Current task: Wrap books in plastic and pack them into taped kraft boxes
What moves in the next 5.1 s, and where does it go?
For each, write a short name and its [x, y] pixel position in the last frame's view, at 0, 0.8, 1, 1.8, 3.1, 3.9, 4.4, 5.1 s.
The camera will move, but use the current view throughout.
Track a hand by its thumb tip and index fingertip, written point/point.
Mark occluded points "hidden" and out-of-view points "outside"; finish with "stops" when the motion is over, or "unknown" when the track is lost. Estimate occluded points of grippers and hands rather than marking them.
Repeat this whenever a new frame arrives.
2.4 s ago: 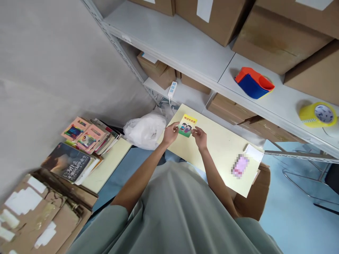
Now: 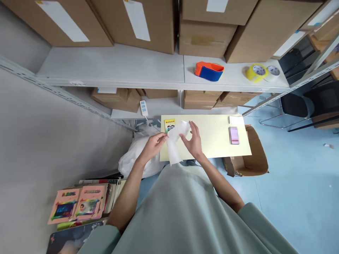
translucent white wrapping sheet: [176, 140] [200, 137] [199, 141] [200, 125] [197, 143] stops
left hand: [170, 136]/[170, 139] [195, 131]/[189, 136] [190, 133]/[187, 138] [187, 119]/[189, 120] [199, 141]/[198, 134] [199, 141]/[197, 134] [190, 141]/[185, 134] [173, 124]/[172, 127]
right hand: [180, 134]/[186, 122] [222, 124]/[224, 131] [221, 129]/[218, 131] [225, 119]/[222, 120] [200, 139]/[198, 134] [200, 140]/[199, 133] [212, 140]/[215, 132] [207, 139]/[209, 131]

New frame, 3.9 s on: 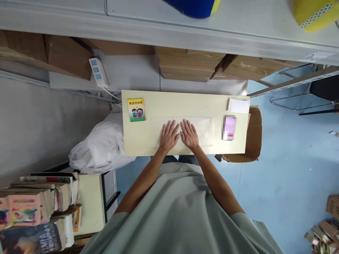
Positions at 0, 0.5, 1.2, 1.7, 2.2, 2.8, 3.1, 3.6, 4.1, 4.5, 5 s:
small yellow and green children's book: [136, 110] [136, 110] [140, 107] [196, 127] [195, 133] stops
left hand: [179, 134]/[179, 124] [166, 134]/[161, 123] [139, 110]/[135, 116] [194, 130]/[188, 137] [190, 137]/[190, 138] [190, 137]/[190, 138] [190, 137]/[190, 138] [194, 138]/[193, 137] [195, 139]/[193, 137] [203, 139]/[196, 138] [197, 140]/[196, 139]
right hand: [181, 133]/[181, 123] [198, 134]/[205, 123] [187, 137]/[194, 124] [201, 136]/[200, 137] [201, 138]/[200, 140] [210, 140]/[211, 141] [208, 141]/[210, 140] [196, 142]/[193, 140] [201, 124]/[203, 124] [200, 123]/[201, 124] [203, 127]/[195, 125]

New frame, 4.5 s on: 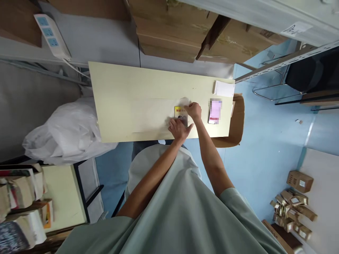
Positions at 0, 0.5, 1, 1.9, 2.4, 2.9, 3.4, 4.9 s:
small yellow and green children's book: [181, 116] [180, 117] [169, 118] [169, 116] [169, 116] [153, 116] stops
translucent white wrapping sheet: [162, 116] [163, 117] [164, 118] [167, 116] [166, 115] [152, 116] stops
left hand: [189, 124]/[181, 123] [183, 124]/[181, 124] [171, 128]/[170, 131] [161, 122]/[163, 110] [161, 123]/[163, 111] [145, 126]/[145, 113] [143, 127]/[145, 113] [146, 126]/[145, 119]
right hand: [186, 108]/[187, 108] [188, 110]/[181, 109] [173, 106]/[174, 107] [173, 108]/[177, 100] [175, 116]/[175, 116] [148, 119]/[148, 115] [150, 118]/[150, 115] [152, 121]/[151, 118]

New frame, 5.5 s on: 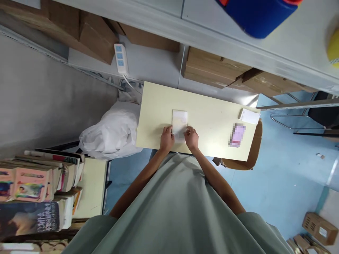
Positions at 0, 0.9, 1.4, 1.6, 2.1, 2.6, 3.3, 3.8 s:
small yellow and green children's book: [180, 126] [159, 110] stops
translucent white wrapping sheet: [180, 126] [159, 109] stops
small kraft box with white labels: [22, 249] [22, 249] [22, 249] [22, 249] [22, 249] [35, 247] outside outside
left hand: [172, 135]/[174, 127] [149, 135]/[151, 126] [126, 185]/[125, 177] [117, 206]/[115, 197] outside [75, 252]/[55, 252] outside outside
right hand: [186, 133]/[186, 128] [169, 129]/[168, 125] [151, 160]/[149, 155] [149, 176]/[148, 169] [138, 225]/[142, 211] outside/[140, 242] outside outside

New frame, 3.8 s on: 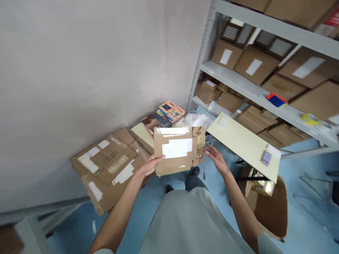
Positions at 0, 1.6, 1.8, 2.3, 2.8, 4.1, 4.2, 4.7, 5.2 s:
small kraft box with white labels: [179, 150] [251, 134] [249, 136] [252, 134] [250, 130] stops
left hand: [166, 157]/[168, 154] [246, 129]/[243, 128] [244, 127]/[241, 128] [250, 123]/[244, 126] [247, 123]/[240, 123] [245, 124]/[239, 122] [244, 128]/[239, 123] [242, 128]/[238, 120] [242, 128]/[243, 123]
right hand: [206, 152]/[206, 145] [266, 141]/[261, 140] [263, 141]/[258, 141] unknown

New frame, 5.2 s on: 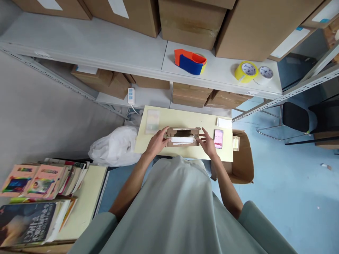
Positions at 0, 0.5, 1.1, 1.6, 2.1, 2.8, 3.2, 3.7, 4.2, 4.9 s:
small kraft box with white labels: [183, 137] [183, 136] [183, 134] [183, 131] [176, 133] stops
orange and blue tape dispenser: [190, 62] [190, 62] [190, 62] [190, 62] [190, 62] [188, 63] [177, 100] [170, 119] [171, 124] [183, 126]
left hand: [170, 139]/[169, 127] [170, 137]/[170, 132] [169, 134]/[170, 130] [169, 133]/[170, 129] [167, 110]/[170, 107] [147, 81]/[155, 77] [143, 101]/[144, 92] [151, 127]/[150, 119] [156, 133]/[154, 125] [172, 133]/[172, 129]
right hand: [197, 137]/[200, 128] [196, 137]/[195, 134] [197, 135]/[196, 134] [196, 133]/[197, 133] [197, 105]/[199, 103] [183, 68]/[193, 62] [174, 109]/[182, 102] [175, 130]/[181, 123] [177, 136]/[181, 125] [190, 136]/[189, 125]

